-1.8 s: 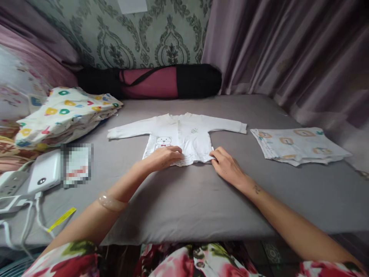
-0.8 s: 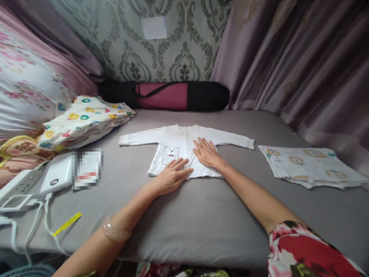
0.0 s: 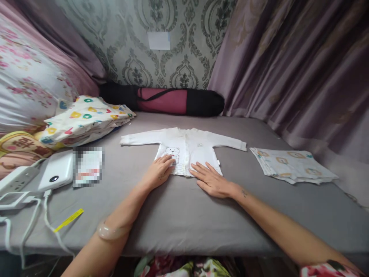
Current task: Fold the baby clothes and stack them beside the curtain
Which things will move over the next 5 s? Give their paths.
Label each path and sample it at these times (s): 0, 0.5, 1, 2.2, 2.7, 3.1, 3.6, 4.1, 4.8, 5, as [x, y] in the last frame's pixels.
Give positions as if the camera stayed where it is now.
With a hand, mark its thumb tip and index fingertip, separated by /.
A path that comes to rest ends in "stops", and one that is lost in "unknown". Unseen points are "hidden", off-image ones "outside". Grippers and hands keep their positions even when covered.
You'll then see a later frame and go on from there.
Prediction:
white baby shirt with bear print: [186, 150] [186, 150] [186, 150] [186, 150] [186, 150] [186, 150] [186, 150] [186, 157] stops
left hand: [174, 168]/[177, 162] [176, 172]/[182, 171] [181, 174]/[188, 167] [183, 179]/[189, 172] [182, 180]/[188, 172] [183, 178]/[189, 171] [179, 141]/[182, 142] [175, 129]/[177, 130] [176, 129]/[175, 129] [176, 128]/[173, 129]
right hand: [197, 182]/[190, 171] [189, 171]/[182, 168] [197, 156]/[191, 152] [200, 181]/[191, 177] [205, 170]/[203, 158] [205, 167]/[202, 159] [201, 141]/[202, 146] [196, 129]/[195, 130] stops

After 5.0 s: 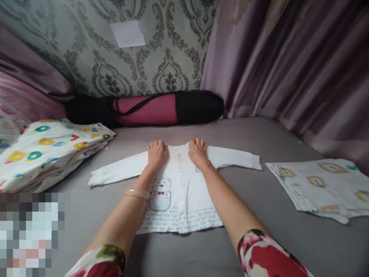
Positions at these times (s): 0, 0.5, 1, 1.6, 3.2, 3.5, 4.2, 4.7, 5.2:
left hand: [166, 146]/[163, 146] [167, 147]/[164, 147] [171, 145]/[169, 143] [210, 165]/[206, 151] [174, 146]/[176, 151] [173, 142]/[179, 152] [174, 151]/[170, 157] [168, 155]/[167, 147] [167, 154]/[168, 153]
right hand: [192, 144]/[190, 143] [202, 143]/[200, 139] [252, 159]/[251, 156] [255, 145]/[254, 145] [203, 138]/[202, 137] [186, 150]/[183, 150] [196, 155]/[199, 146] stops

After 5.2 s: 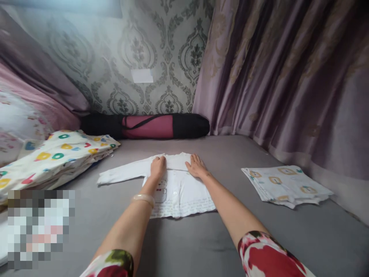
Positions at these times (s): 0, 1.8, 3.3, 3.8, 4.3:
left hand: [164, 160]/[165, 159] [172, 162]/[173, 160] [111, 173]/[105, 174] [107, 164]/[103, 164] [139, 143]/[137, 143]
right hand: [187, 161]/[192, 155] [205, 138]/[205, 134] [168, 155]/[167, 152] [145, 165]/[150, 157] [164, 148]/[159, 149]

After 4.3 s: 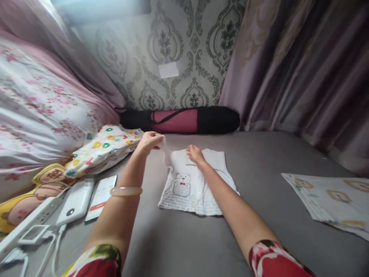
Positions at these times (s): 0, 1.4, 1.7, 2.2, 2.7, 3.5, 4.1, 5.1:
white baby shirt with bear print: [198, 180] [199, 181] [199, 181] [200, 180] [200, 180] [200, 180] [200, 180] [201, 188]
left hand: [165, 139]/[164, 139] [186, 157]/[182, 151] [187, 156]/[183, 149] [192, 160]/[188, 153] [191, 160]/[183, 153] [192, 163]/[188, 154] [203, 191]/[200, 176] [165, 213]/[170, 202]
right hand: [189, 145]/[183, 145] [212, 161]/[207, 149] [211, 159]/[205, 151] [197, 162]/[197, 155] [199, 162]/[204, 155] [210, 161]/[210, 154] [204, 189]/[203, 175] [245, 234]/[232, 227]

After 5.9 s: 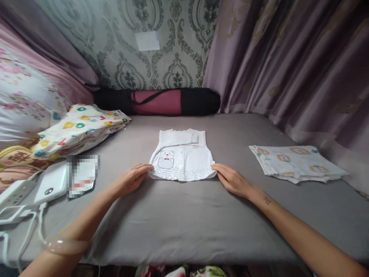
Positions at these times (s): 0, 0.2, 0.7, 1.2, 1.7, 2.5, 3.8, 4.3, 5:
white baby shirt with bear print: [183, 155] [183, 155] [182, 148] [183, 137] [184, 138] [182, 137] stops
left hand: [147, 173]/[155, 170] [148, 170]/[155, 166] [154, 152]/[158, 149] [159, 135]/[160, 133] [162, 131]/[162, 132] [167, 130]/[165, 127] [168, 139]/[163, 133] [163, 139]/[160, 135] [162, 140]/[162, 135]
right hand: [220, 174]/[210, 168] [219, 172]/[209, 166] [211, 154]/[206, 153] [206, 138]/[203, 135] [204, 133]/[203, 131] [198, 131]/[200, 125] [194, 136]/[197, 131] [198, 135]/[202, 130] [189, 135]/[191, 130]

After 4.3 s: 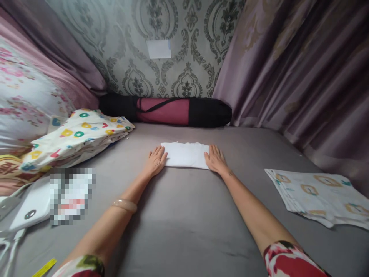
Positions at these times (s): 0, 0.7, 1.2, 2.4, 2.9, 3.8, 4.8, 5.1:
left hand: [166, 154]/[164, 148] [166, 155]/[165, 149] [181, 150]/[182, 141] [183, 148]/[183, 142] [183, 151]/[183, 145] [175, 149]/[169, 143] [163, 147]/[162, 143] [162, 147]/[162, 142]
right hand: [206, 152]/[210, 146] [196, 152]/[198, 145] [192, 149]/[193, 140] [186, 151]/[186, 144] [187, 151]/[188, 144] [198, 150]/[200, 144] [198, 147]/[200, 140] [182, 155]/[184, 147]

